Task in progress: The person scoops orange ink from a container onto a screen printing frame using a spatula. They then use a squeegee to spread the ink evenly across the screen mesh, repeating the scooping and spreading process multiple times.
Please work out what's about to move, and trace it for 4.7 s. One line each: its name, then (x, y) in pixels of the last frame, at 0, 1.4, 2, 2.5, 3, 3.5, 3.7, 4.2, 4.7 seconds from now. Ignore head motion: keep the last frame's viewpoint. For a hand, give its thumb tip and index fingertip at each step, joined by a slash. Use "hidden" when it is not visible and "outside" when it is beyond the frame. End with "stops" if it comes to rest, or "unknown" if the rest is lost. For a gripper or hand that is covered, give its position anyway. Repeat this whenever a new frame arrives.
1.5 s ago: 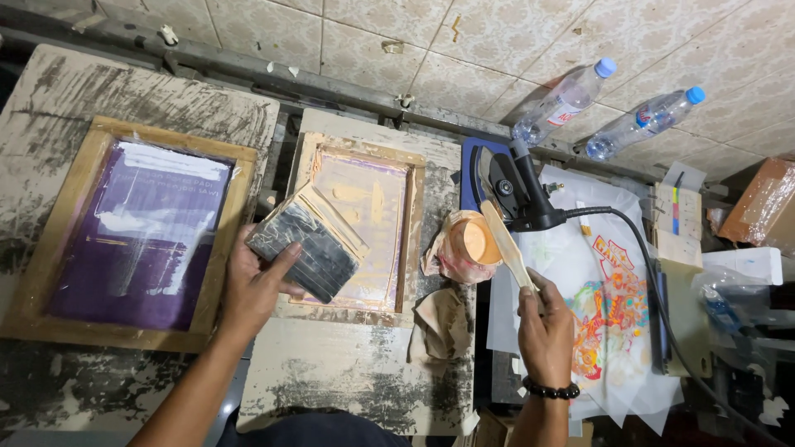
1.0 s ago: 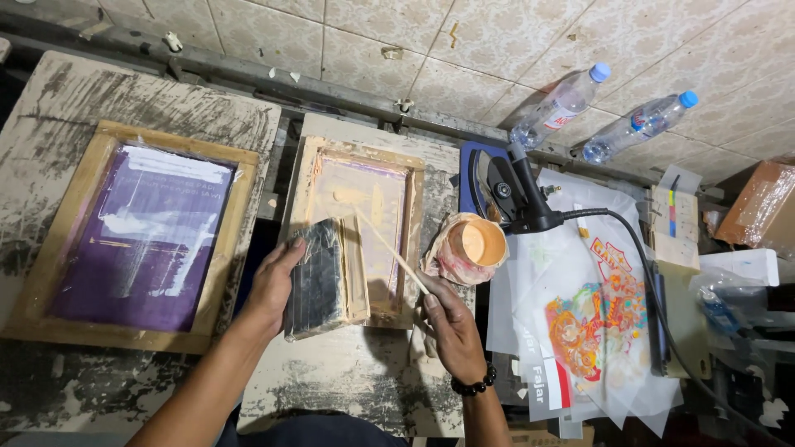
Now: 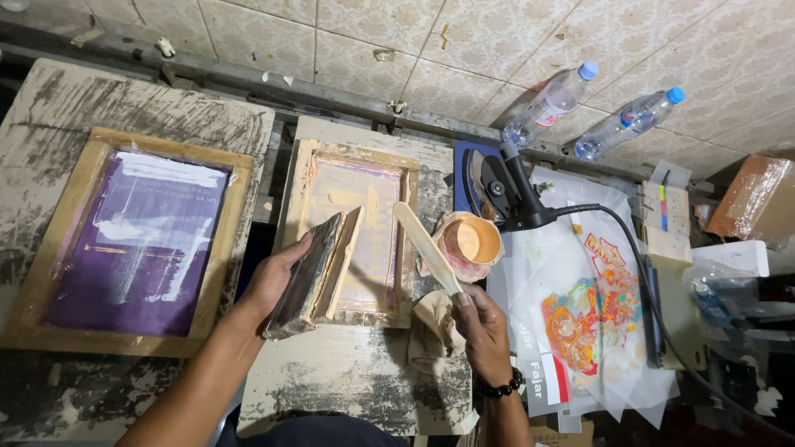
dark-handled squeegee: (316, 274) (322, 283) (317, 283) (313, 277) (279, 261) (280, 258) (287, 254) (298, 253) (306, 264)
cream ink spatula: (430, 252) (432, 260) (417, 262) (399, 322) (409, 254) (365, 246) (365, 246) (469, 266) (492, 265)
left hand: (304, 244)/(313, 235) (315, 241)/(302, 231) (308, 235)/(302, 228) (308, 229)/(288, 220) (260, 224)/(252, 221) (266, 217)/(257, 216) (271, 217)/(276, 212) (279, 219)/(282, 210) (285, 230)/(289, 225)
right hand: (462, 299)/(447, 292) (474, 290)/(460, 280) (462, 279)/(445, 266) (456, 338)/(436, 334) (437, 295)/(431, 283) (382, 298)/(381, 263) (380, 298)/(377, 270) (491, 316)/(490, 289) (516, 293)/(506, 278)

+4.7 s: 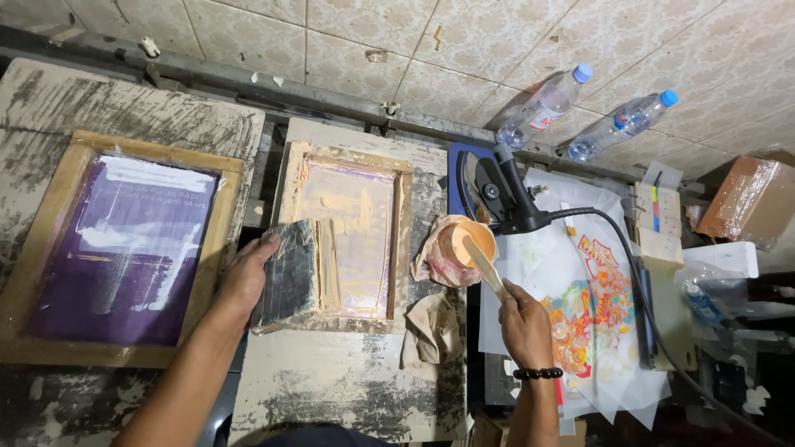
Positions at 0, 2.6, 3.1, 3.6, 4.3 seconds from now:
dark-handled squeegee: (297, 271) (336, 245) (334, 238) (344, 194) (339, 211)
right hand: (510, 297)/(499, 281) (348, 249)/(341, 241) (351, 249)/(340, 221) (364, 203)/(357, 192) (357, 218)/(349, 210)

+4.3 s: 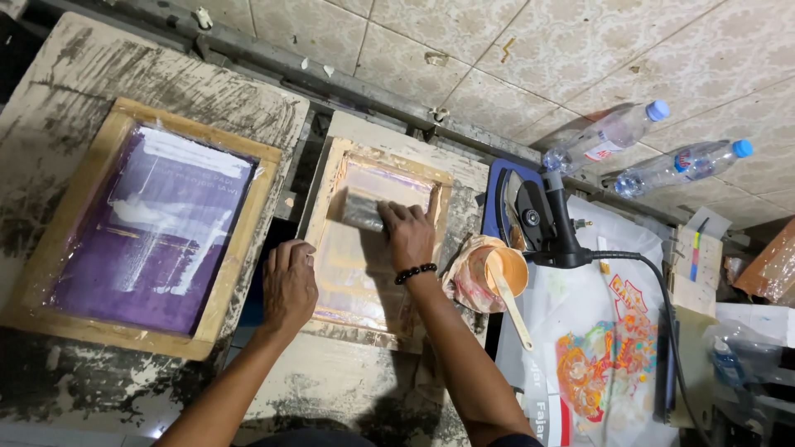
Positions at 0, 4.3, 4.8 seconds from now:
dark-handled squeegee: (371, 212) (392, 192) (381, 222)
right hand: (389, 223)/(382, 212) (409, 210)/(405, 200) (403, 221)/(397, 221)

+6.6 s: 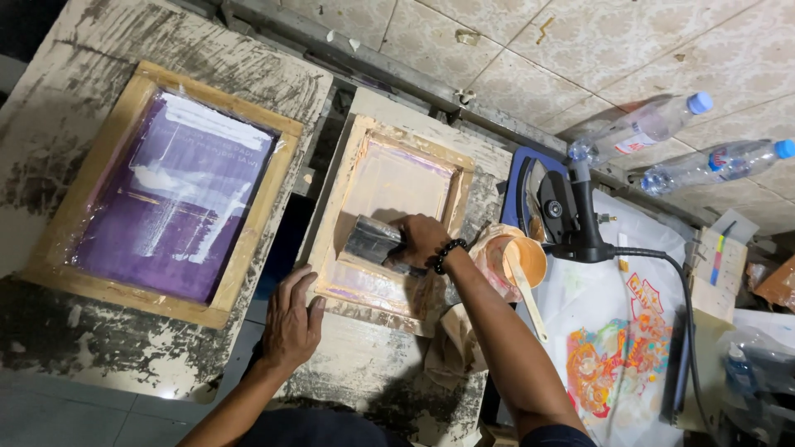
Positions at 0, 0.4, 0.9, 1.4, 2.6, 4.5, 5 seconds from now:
dark-handled squeegee: (378, 245) (398, 183) (396, 177) (399, 193) (381, 241) (380, 217) (390, 179)
left hand: (319, 296)/(317, 274) (321, 300)/(316, 273) (320, 299)/(315, 271) (322, 299)/(316, 272) (321, 300)/(315, 273) (373, 358)/(377, 355) (311, 359)/(307, 363)
right hand: (388, 258)/(389, 239) (409, 203)/(407, 159) (414, 182)/(408, 168) (417, 193)/(409, 184) (398, 238)/(393, 224) (399, 227)/(396, 226) (405, 192)/(405, 187)

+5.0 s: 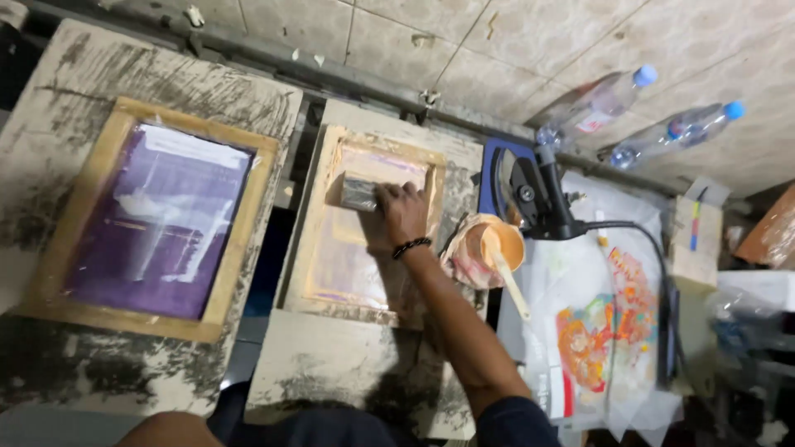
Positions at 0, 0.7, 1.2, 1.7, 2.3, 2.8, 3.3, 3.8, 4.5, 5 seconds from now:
dark-handled squeegee: (366, 195) (370, 187) (372, 212) (377, 213) (364, 258) (362, 253) (368, 207) stops
left hand: (302, 372)/(300, 377) (301, 394)/(264, 438) (319, 281)/(314, 276) (325, 277)/(315, 275) (320, 274)/(312, 279) (315, 274)/(314, 276) (313, 269)/(306, 257) (307, 267)/(297, 243) stops
right hand: (382, 205)/(382, 201) (385, 191)/(385, 192) (384, 217)/(381, 211) (391, 225)/(388, 217) (383, 265)/(382, 261) (374, 258)/(372, 252) (386, 222)/(385, 216) (382, 216)/(375, 198) (386, 203)/(383, 202) (379, 213)/(374, 199)

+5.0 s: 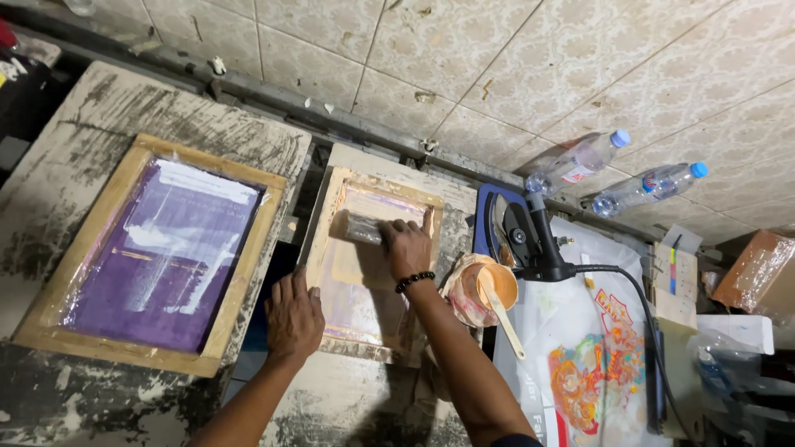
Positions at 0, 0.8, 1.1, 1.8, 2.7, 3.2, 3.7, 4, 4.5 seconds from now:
dark-handled squeegee: (370, 230) (375, 209) (355, 280) (362, 287) (372, 276) (376, 278) (363, 258) (372, 280) (372, 282)
right hand: (383, 240)/(379, 228) (387, 211)/(379, 205) (376, 287)/(372, 282) (378, 281)/(372, 280) (389, 280)/(387, 277) (392, 275)/(385, 273) (381, 267)/(379, 262) (390, 285)/(390, 285) (385, 279)/(383, 276)

